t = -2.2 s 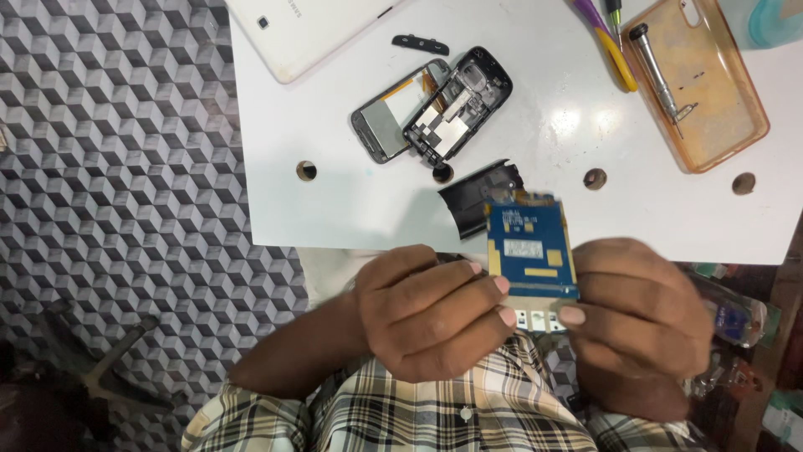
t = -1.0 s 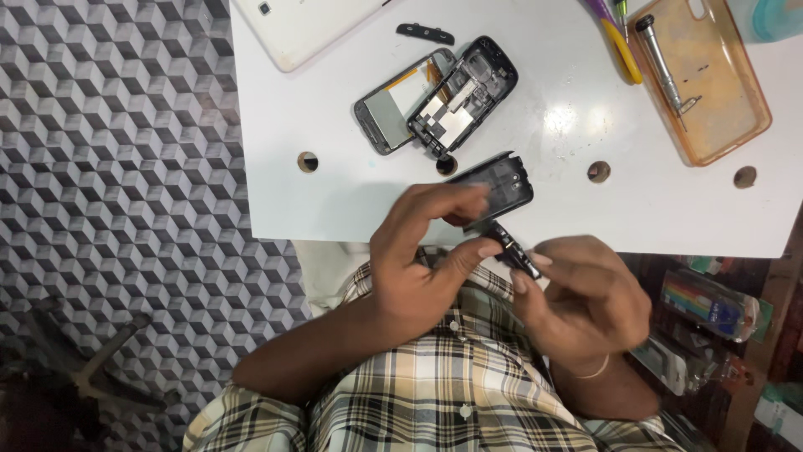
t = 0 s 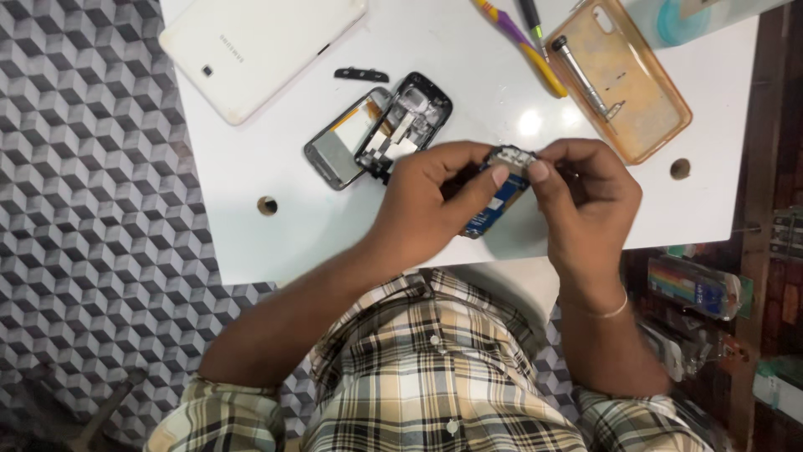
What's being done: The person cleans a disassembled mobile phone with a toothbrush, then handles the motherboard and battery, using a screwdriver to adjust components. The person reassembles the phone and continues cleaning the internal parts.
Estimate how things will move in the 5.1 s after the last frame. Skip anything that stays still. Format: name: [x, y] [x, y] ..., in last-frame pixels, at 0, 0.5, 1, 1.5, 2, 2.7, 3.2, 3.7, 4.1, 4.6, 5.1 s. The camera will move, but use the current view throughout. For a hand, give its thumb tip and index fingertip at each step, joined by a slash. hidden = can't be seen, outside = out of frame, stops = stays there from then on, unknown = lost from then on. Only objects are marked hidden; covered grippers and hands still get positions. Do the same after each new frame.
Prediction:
blue phone motherboard: [498, 191] [509, 172] [486, 182] [483, 177] [484, 169] [477, 180] [478, 174] [484, 165] [477, 162] stops
clear spray bottle with blue liquid: [715, 15] [715, 15] [715, 15] outside outside outside stops
left hand: [500, 176]/[505, 167] [513, 144]/[512, 139] [489, 150]/[483, 149] [481, 152]/[478, 148] [483, 138]/[482, 134] [481, 153]/[476, 147] [480, 148]/[474, 142] [484, 139]/[476, 134] [483, 140]/[469, 136] stops
right hand: [536, 160]/[545, 151] [560, 135]/[559, 132] [736, 99]/[752, 76] [727, 32]/outside [723, 18]/outside [673, 110]/[697, 92] [634, 98]/[635, 90] [543, 136]/[551, 126] [509, 126]/[517, 118] [502, 121]/[506, 119] [503, 116]/[508, 119]

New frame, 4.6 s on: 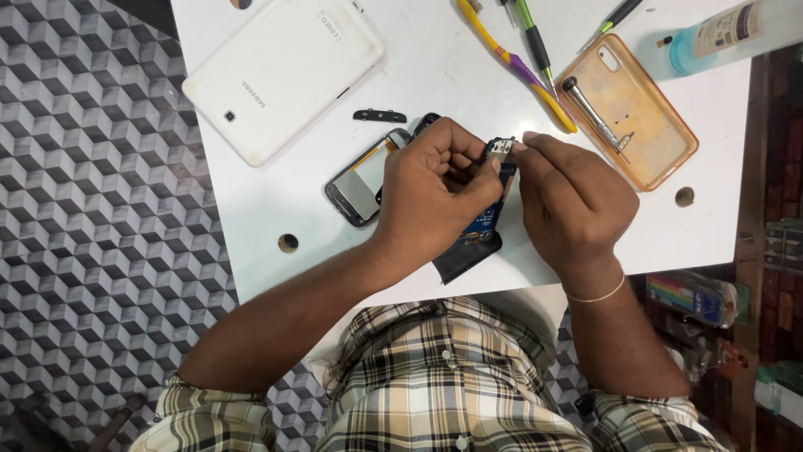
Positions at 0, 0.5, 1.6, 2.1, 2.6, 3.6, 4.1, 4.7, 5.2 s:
right hand: [519, 151]/[524, 150] [520, 145]/[526, 149] [539, 152]/[548, 135] [528, 152]/[536, 133] [542, 143]/[553, 114] [547, 143]/[563, 110] [535, 150]/[564, 113] [529, 150]/[561, 126] [517, 150]/[533, 135]

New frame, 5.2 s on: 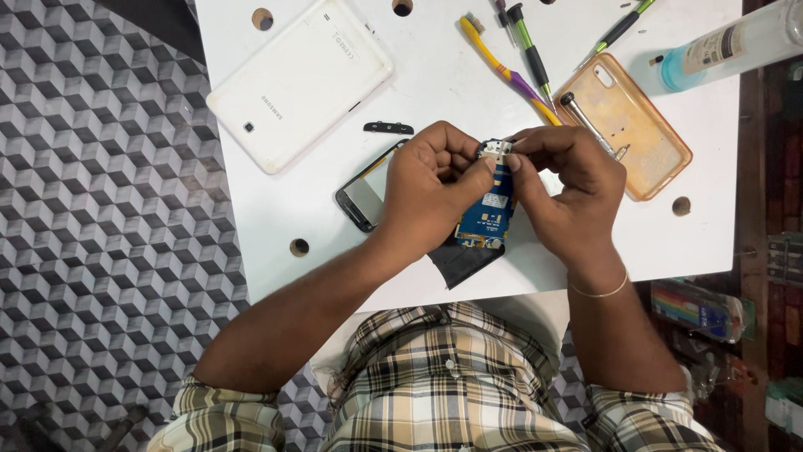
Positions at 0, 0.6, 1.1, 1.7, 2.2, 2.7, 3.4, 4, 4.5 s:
right hand: [512, 158]/[527, 145] [504, 165]/[505, 155] [537, 148]/[551, 149] [518, 145]/[526, 150] [522, 152]/[525, 142] [523, 159]/[523, 151] [526, 149]/[524, 146] [521, 143]/[524, 147] [518, 143]/[523, 143]

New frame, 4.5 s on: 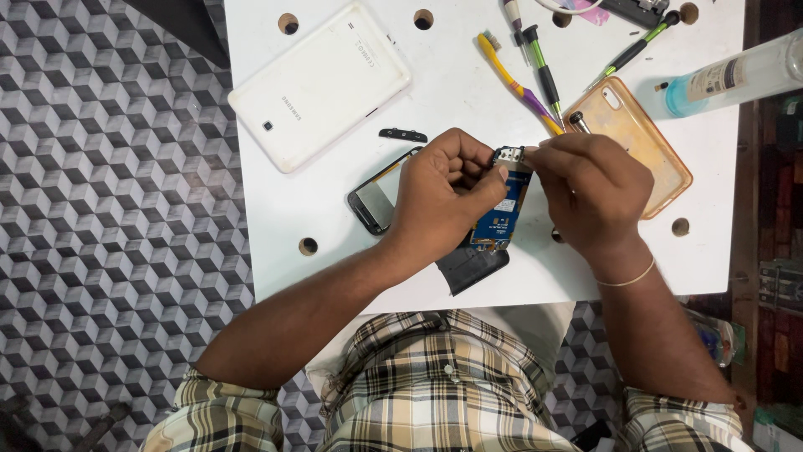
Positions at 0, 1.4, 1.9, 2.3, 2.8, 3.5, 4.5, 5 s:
right hand: [531, 153]/[537, 153] [539, 166]/[555, 139] [534, 163]/[567, 145] [548, 155]/[557, 140] [538, 173]/[556, 142] [534, 171]/[542, 154] [533, 168]/[562, 150] [542, 161]/[554, 143]

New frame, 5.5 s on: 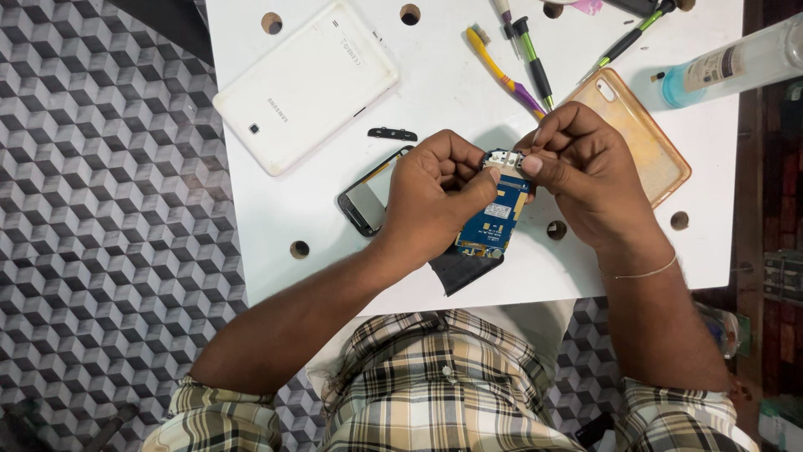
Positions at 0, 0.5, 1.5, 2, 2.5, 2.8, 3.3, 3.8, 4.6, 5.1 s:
right hand: [530, 158]/[540, 140] [525, 161]/[546, 142] [532, 156]/[539, 143] [531, 161]/[541, 142] [531, 161]/[548, 140] [522, 162]/[547, 142] [512, 158]/[521, 144] [508, 152]/[513, 144] [508, 149]/[510, 147] [507, 157]/[514, 157]

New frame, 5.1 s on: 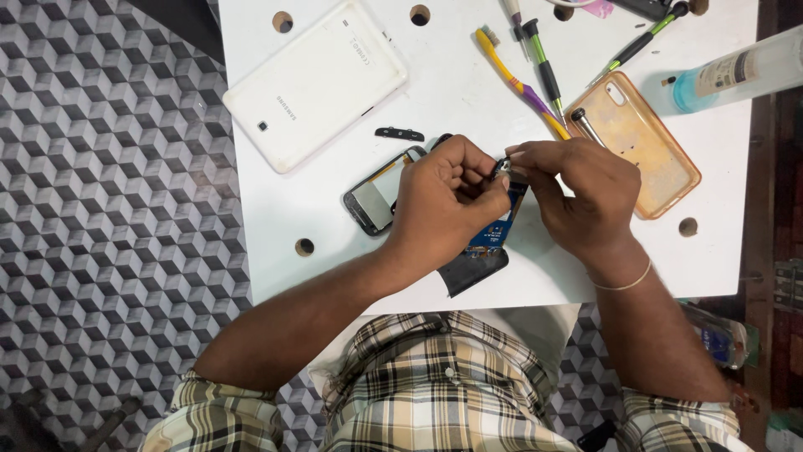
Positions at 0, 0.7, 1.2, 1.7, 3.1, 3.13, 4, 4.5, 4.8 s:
blue phone motherboard: [498, 207] [498, 209] [502, 211] [498, 217] [502, 217] [503, 217] [498, 206] [489, 191] [489, 189]
green and black screwdriver: [543, 68] [543, 68] [543, 68] [543, 68] [543, 68] [543, 68] [573, 49] [597, 82] [580, 91]
left hand: [507, 184]/[493, 178] [506, 186]/[494, 178] [510, 190]/[499, 182] [508, 188]/[496, 180] [505, 186]/[497, 181] [505, 185]/[496, 181] [498, 176]/[491, 171] [486, 159]/[474, 155] [486, 161]/[475, 157]
right hand: [516, 160]/[523, 160] [523, 168]/[524, 157] [524, 169]/[533, 150] [520, 166]/[541, 150] [549, 147]/[550, 134] [558, 141]/[558, 131] [572, 59]/[579, 53] [590, 90]/[608, 74] [571, 100]/[591, 78]

